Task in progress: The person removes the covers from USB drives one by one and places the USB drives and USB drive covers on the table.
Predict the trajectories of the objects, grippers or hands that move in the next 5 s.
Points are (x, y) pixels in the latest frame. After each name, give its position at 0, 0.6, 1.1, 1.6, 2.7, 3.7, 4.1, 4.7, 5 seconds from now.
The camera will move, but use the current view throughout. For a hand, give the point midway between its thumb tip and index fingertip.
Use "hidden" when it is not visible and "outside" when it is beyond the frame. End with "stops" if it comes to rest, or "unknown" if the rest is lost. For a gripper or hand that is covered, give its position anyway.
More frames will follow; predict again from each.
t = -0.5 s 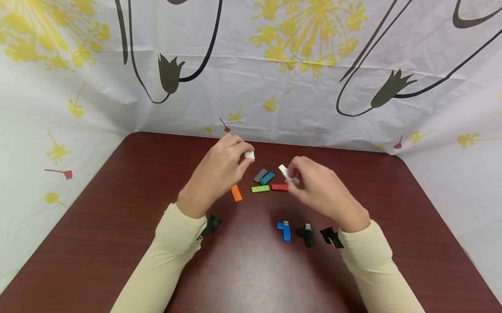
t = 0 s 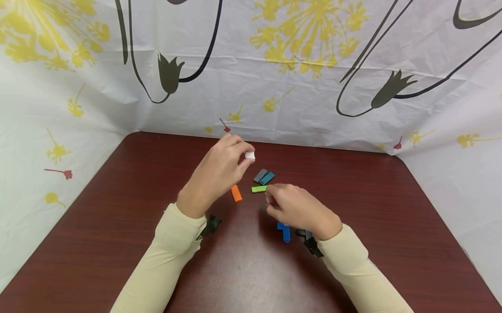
white USB cover: (249, 155) (249, 157) (249, 156) (249, 157) (257, 197) hidden hidden (256, 223) (256, 223)
left hand: (257, 158) (258, 160) (258, 160) (258, 160) (259, 201) (260, 222) (263, 225) (256, 194) (255, 178)
right hand: (277, 206) (269, 230) (268, 230) (268, 233) (301, 173) (303, 175) (303, 176) (302, 174) (294, 180)

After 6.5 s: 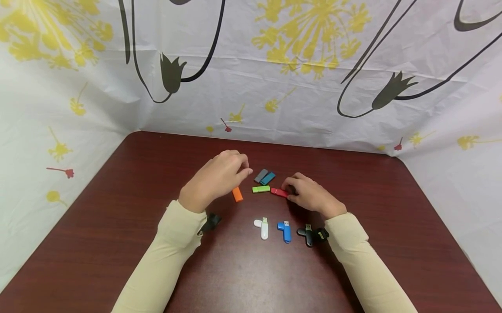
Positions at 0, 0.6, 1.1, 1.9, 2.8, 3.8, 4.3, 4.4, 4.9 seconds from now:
red USB drive: (281, 192) (283, 197) (283, 195) (257, 171) (256, 164) stops
red USB cover: (273, 190) (275, 196) (274, 195) (247, 170) (245, 163) stops
left hand: (253, 173) (251, 170) (251, 162) (253, 170) (254, 165) stops
right hand: (290, 194) (289, 199) (290, 196) (264, 174) (259, 168) (263, 167) stops

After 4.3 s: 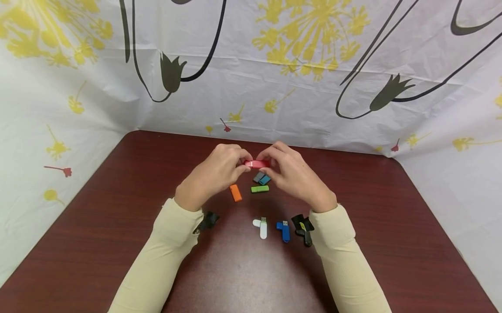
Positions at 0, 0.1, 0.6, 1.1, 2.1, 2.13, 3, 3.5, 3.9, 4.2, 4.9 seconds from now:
red USB drive: (258, 164) (258, 164) (259, 164) (283, 155) (252, 185) (250, 186) hidden hidden (238, 225) stops
red USB cover: (248, 163) (248, 163) (249, 163) (228, 152) (232, 153) (232, 153) (233, 154) (234, 154) (234, 155) (237, 157) (230, 185)
left hand: (256, 166) (256, 166) (256, 165) (236, 155) (241, 156) (241, 156) (242, 157) (242, 158) (243, 159) (245, 160) (238, 188)
right hand: (264, 167) (264, 167) (264, 167) (286, 158) (257, 191) (256, 193) (238, 228) (241, 231) (245, 217) (258, 194) (288, 162)

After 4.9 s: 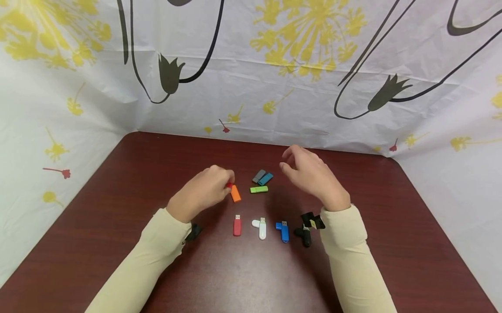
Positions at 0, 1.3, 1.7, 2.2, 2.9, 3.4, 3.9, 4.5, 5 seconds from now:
red USB cover: (229, 185) hidden hidden (230, 220) stops
orange USB drive: (235, 193) (235, 193) (235, 193) (235, 193) (235, 193) (235, 193) (235, 193) (238, 197) (247, 186)
orange USB cover: (237, 199) (237, 199) (237, 199) (237, 199) (237, 199) (237, 199) (237, 199) (233, 203) (239, 187)
left hand: (237, 189) (231, 220) (233, 224) (229, 209) (234, 165) (245, 157) (241, 156) stops
right hand: (286, 162) (291, 162) (291, 163) (290, 164) (281, 157) (258, 162) (238, 188) (242, 199) (252, 190)

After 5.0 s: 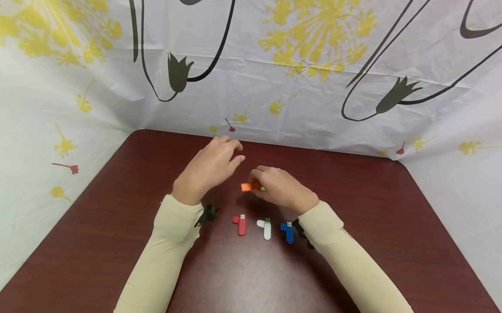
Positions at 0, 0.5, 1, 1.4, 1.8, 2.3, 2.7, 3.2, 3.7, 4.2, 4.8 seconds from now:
orange USB drive: (253, 186) (274, 175) (285, 170) (279, 170) (278, 169) (278, 172) (288, 165) (294, 167) (302, 184) (307, 198) (311, 214)
orange USB cover: (245, 187) (265, 174) (274, 169) (268, 169) (268, 169) (267, 171) (261, 166) stops
left hand: (247, 156) (257, 159) (272, 169) (278, 171) (275, 171) (275, 175) (269, 171) stops
right hand: (257, 190) (278, 177) (288, 173) (283, 173) (280, 173) (281, 174) (291, 168) (299, 170) (310, 189) (316, 204) (315, 211)

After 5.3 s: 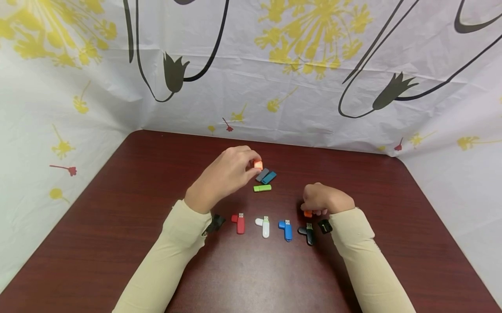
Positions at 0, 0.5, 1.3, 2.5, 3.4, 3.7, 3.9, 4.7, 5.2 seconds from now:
orange USB cover: (258, 164) (259, 164) (295, 184) hidden hidden (301, 205) stops
left hand: (265, 170) (266, 170) (301, 186) (310, 204) (308, 200) (300, 191) (291, 183) (264, 154) (256, 142)
right hand: (312, 211) (313, 208) (314, 184) (322, 179) (323, 179) (320, 178) (317, 176) (279, 167) (265, 181)

